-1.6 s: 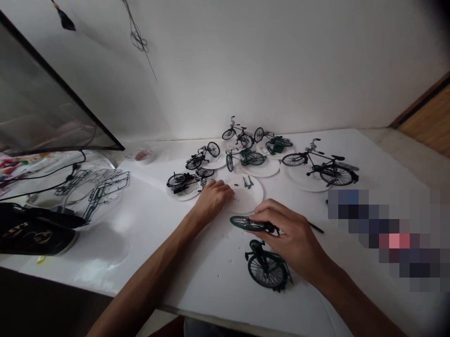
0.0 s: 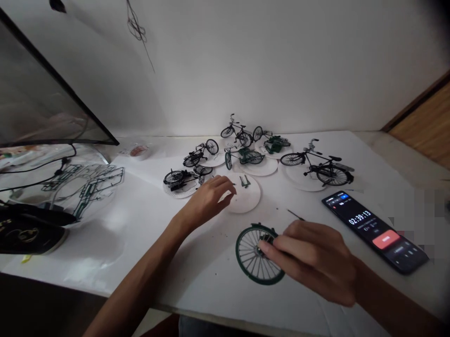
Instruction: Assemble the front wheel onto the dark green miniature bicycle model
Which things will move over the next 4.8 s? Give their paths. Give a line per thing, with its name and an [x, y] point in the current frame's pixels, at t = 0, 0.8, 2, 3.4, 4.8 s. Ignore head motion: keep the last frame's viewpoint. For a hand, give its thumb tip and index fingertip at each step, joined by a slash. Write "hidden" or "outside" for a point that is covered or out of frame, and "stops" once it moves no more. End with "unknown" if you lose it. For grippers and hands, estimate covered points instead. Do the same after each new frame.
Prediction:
dark green miniature bicycle: [267, 251] [275, 250] [277, 250] [270, 248] [273, 255]
small silver wire bicycle part: hidden [262, 224] [267, 228] [267, 237] [266, 235]
left hand: [234, 195]/[236, 195] [260, 224]/[266, 222] [258, 227]/[270, 223] [256, 232]/[259, 239] [260, 231]/[271, 227]
right hand: [280, 249]/[265, 247] [285, 249]/[272, 253] [294, 257]/[271, 251] [284, 262]/[270, 258] [290, 266]/[274, 260]

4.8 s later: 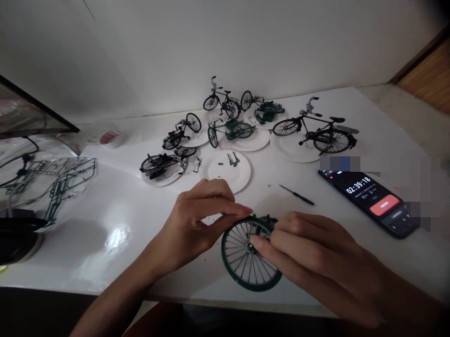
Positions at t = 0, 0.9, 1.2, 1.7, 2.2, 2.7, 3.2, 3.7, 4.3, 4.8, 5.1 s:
dark green miniature bicycle: [259, 245] [258, 248] [256, 242] [253, 238] [253, 237] [247, 228] [252, 193] [243, 171] [244, 174] [256, 179] [285, 171]
left hand: [244, 218]/[256, 213] [229, 225]/[252, 223] [238, 236]/[254, 237] [231, 230]/[249, 240] [252, 222]/[254, 222] [244, 221]/[250, 204] [239, 203]/[238, 188] [240, 194]/[229, 185] [248, 204]/[237, 191] [231, 196]/[231, 184] [212, 179]/[217, 175]
right hand: [279, 258]/[260, 249] [278, 255]/[260, 246] [278, 252]/[256, 247] [275, 253]/[252, 243] [262, 253]/[247, 248] [267, 244]/[253, 245] [273, 198]/[295, 183] [257, 202]/[242, 196] [252, 207]/[244, 205] [252, 211]/[249, 201] [263, 188]/[269, 184]

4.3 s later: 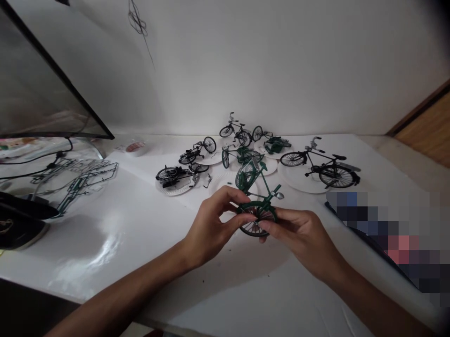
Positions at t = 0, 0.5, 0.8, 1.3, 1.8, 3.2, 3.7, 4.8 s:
dark green miniature bicycle: [255, 189] [265, 196] [293, 192] [297, 195] [285, 191] [273, 199] [267, 205] [262, 207]
left hand: [257, 217]/[247, 204] [242, 206]/[243, 195] [221, 194]/[226, 191] [224, 200]/[225, 205] [219, 197]/[223, 201] [254, 213]/[247, 211] [253, 217]/[256, 217] [254, 219]/[255, 218]
right hand: [260, 222]/[252, 220] [259, 226]/[257, 218] [271, 205]/[277, 204] [267, 207]/[273, 202] [262, 211]/[267, 203] [255, 216]/[256, 210] [256, 214]/[256, 210] [256, 218]/[254, 211]

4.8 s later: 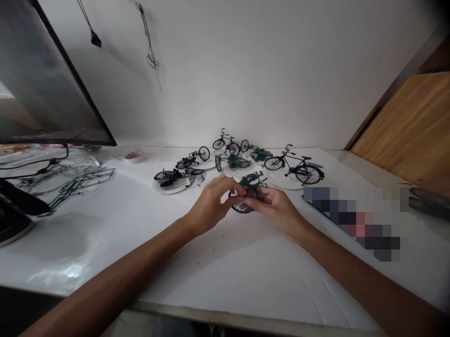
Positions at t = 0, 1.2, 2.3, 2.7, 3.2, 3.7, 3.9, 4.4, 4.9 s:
dark green miniature bicycle: [249, 188] [247, 189] [246, 188] [247, 187] [247, 189] [251, 183] [253, 183] [251, 190] [253, 177]
left hand: [243, 197]/[243, 196] [245, 200]/[248, 200] [242, 197]/[245, 197] [244, 197]/[244, 196] [244, 198]/[248, 201] [245, 193]/[244, 193] [242, 192]/[243, 193] [243, 200]/[248, 204] [247, 191]/[241, 187]
right hand: [244, 198]/[243, 196] [244, 199]/[241, 195] [246, 195]/[241, 194] [246, 194]/[242, 195] [248, 196]/[244, 202] [245, 191]/[246, 193] [247, 190]/[248, 194] [250, 193]/[248, 201] [254, 190]/[250, 187]

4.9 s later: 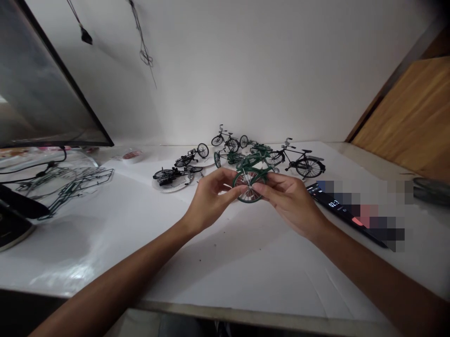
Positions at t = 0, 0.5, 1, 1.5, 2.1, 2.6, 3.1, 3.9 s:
dark green miniature bicycle: [253, 172] [252, 170] [261, 162] [256, 178] [252, 186] [242, 213] [243, 214] [228, 218]
left hand: [247, 186]/[241, 183] [247, 188]/[242, 187] [247, 189]/[244, 189] [237, 176]/[237, 190] [229, 175]/[227, 194] [215, 223]/[217, 222] [184, 235]/[191, 227] [191, 231]/[190, 232]
right hand: [254, 185]/[250, 182] [251, 189]/[247, 184] [251, 192]/[255, 185] [268, 178]/[265, 180] [260, 183]/[262, 181] [246, 212]/[243, 204] [265, 205]/[255, 192] [254, 223]/[247, 202]

